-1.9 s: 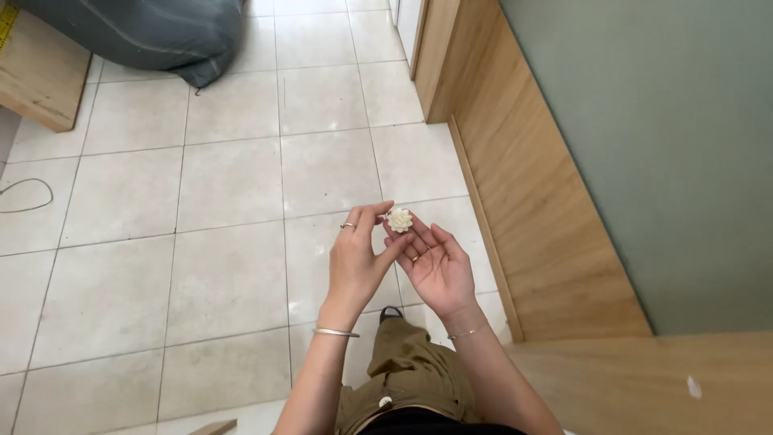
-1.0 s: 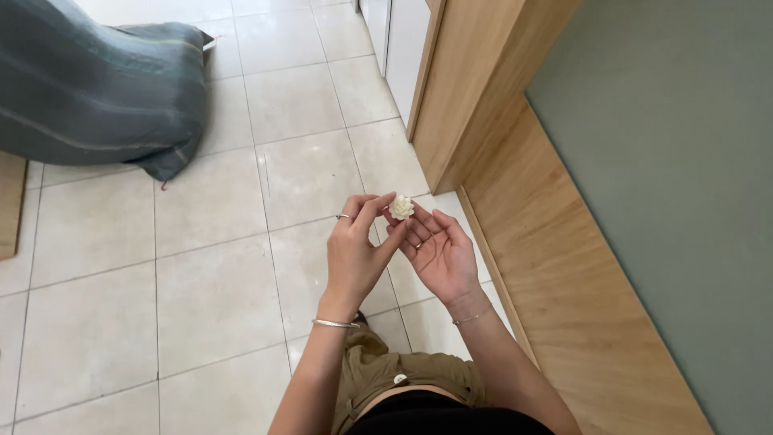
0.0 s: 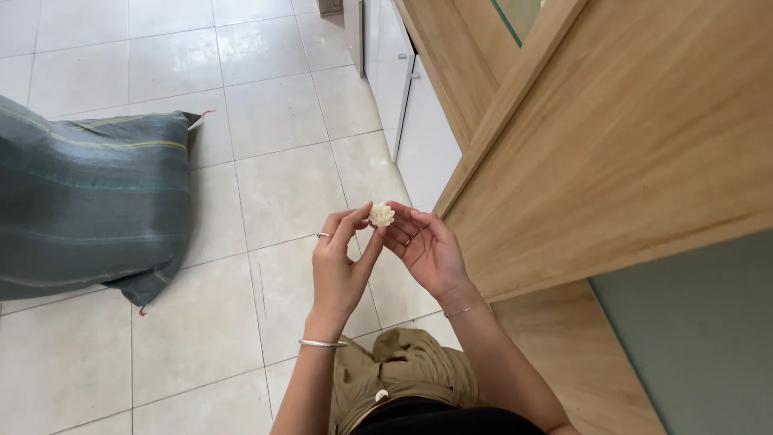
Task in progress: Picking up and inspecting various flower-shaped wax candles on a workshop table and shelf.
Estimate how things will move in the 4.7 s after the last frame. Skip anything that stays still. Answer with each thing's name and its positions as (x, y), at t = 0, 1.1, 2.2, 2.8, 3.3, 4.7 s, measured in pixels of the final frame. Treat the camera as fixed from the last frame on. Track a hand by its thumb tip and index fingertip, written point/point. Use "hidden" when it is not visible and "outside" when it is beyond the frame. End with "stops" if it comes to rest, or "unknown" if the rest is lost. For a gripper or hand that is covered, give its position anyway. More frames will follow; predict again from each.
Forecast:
small white pointed-petal flower candle: (382, 215) outside outside outside outside hidden
left hand: (382, 230)/(370, 205) outside outside outside outside (373, 154)/(375, 164)
right hand: (419, 210)/(390, 202) outside outside outside outside (328, 179)/(340, 181)

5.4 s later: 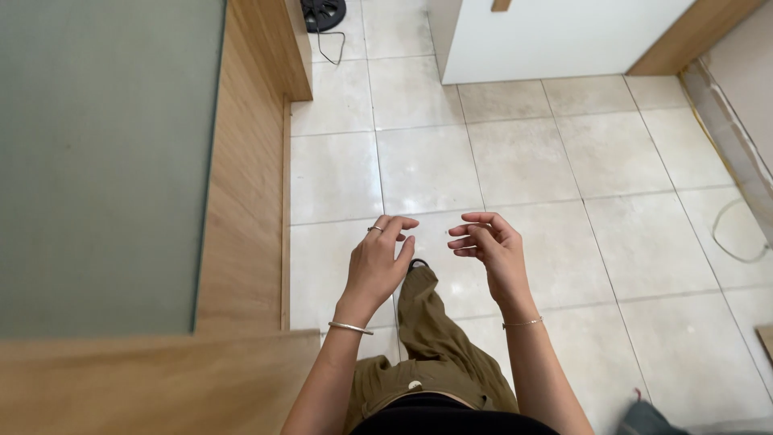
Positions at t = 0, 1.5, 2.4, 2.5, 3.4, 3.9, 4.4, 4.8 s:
left hand: (411, 240)/(413, 228) outside outside outside outside outside outside outside
right hand: (475, 226)/(465, 219) outside outside outside outside outside outside outside

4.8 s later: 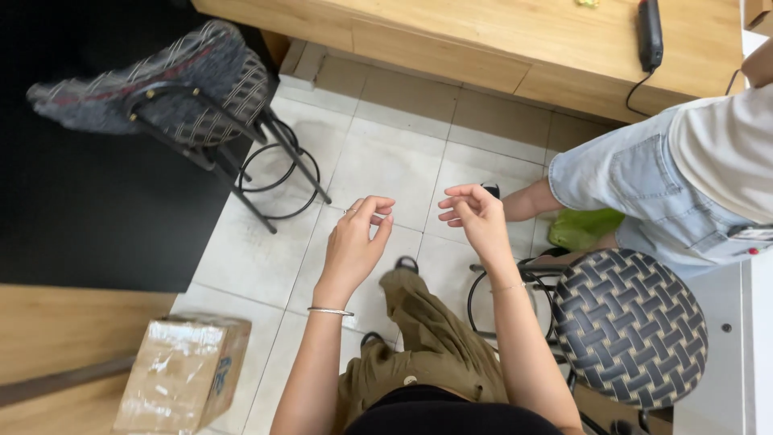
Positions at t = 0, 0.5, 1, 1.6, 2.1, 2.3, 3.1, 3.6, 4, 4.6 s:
left hand: (391, 217)/(390, 206) (426, 59)/(426, 55) outside outside outside outside outside outside outside outside
right hand: (457, 199)/(448, 193) (486, 69)/(478, 66) (491, 9)/(484, 9) outside outside outside outside outside outside outside

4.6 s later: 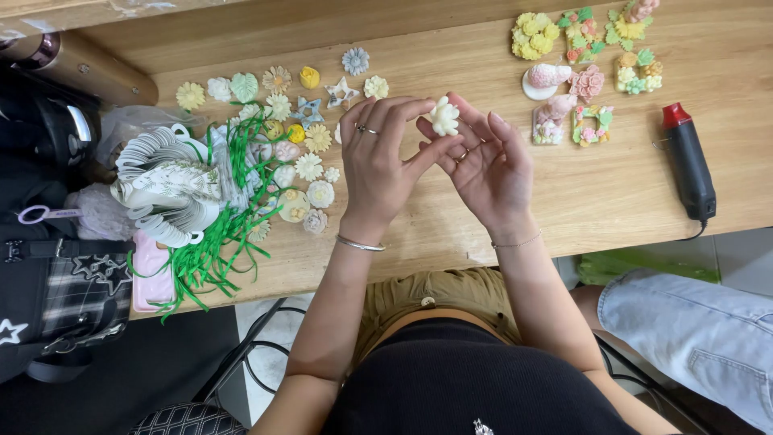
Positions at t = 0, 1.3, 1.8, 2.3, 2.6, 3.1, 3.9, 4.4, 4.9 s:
small white rounded-petal flower candle: (443, 117) (407, 102) (434, 123) (411, 146) (384, 161) (364, 183) (397, 248) (373, 432) outside
left hand: (455, 140)/(427, 106) (384, 108)/(420, 105) (443, 146)/(422, 110) (412, 155)/(408, 140) (386, 168)/(384, 156) (372, 188)/(363, 176) (416, 244)/(380, 223) (386, 394)/(352, 409) outside
right hand: (497, 117)/(449, 97) (512, 125)/(474, 99) (480, 127)/(444, 102) (452, 152)/(423, 125) (430, 165)/(400, 138) (417, 179)/(389, 148) (427, 187)/(380, 197) (367, 333)/(331, 351) outside

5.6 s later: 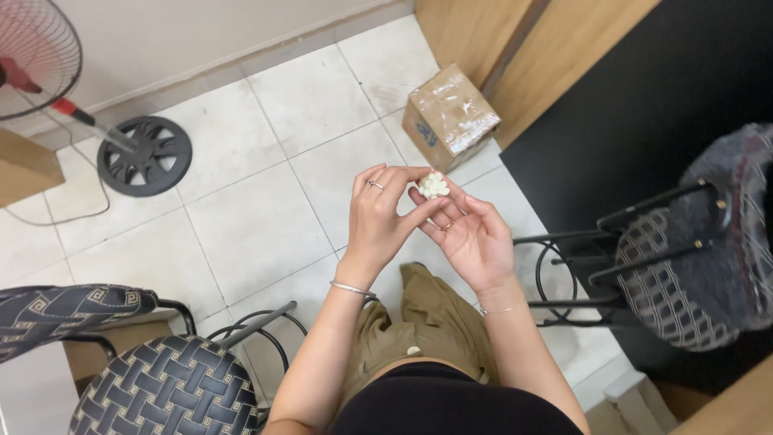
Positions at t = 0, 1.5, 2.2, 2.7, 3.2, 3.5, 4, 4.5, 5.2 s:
small white rounded-petal flower candle: (434, 185) outside outside outside outside outside outside outside hidden
left hand: (441, 201)/(424, 176) outside outside outside outside outside outside outside unknown
right hand: (471, 197)/(437, 175) outside outside outside outside outside outside outside outside

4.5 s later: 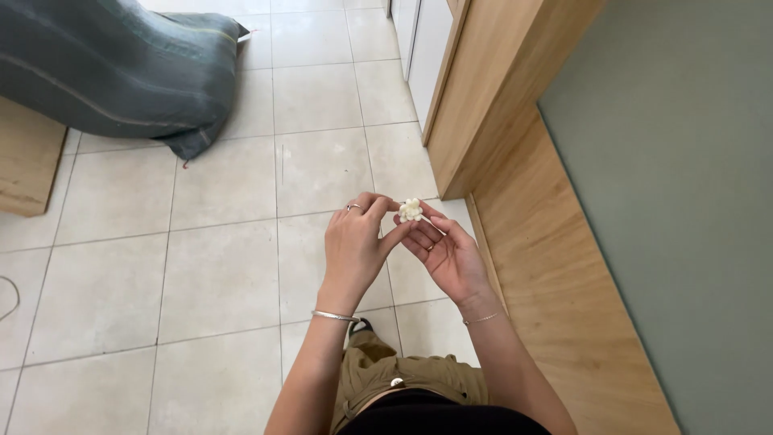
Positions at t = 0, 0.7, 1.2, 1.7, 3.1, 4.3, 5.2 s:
small white rounded-petal flower candle: (411, 210) (374, 16) outside outside outside outside hidden
left hand: (413, 222)/(394, 212) (376, 15)/outside outside outside outside outside outside
right hand: (439, 218)/(416, 203) (395, 25)/(380, 23) outside outside outside outside outside

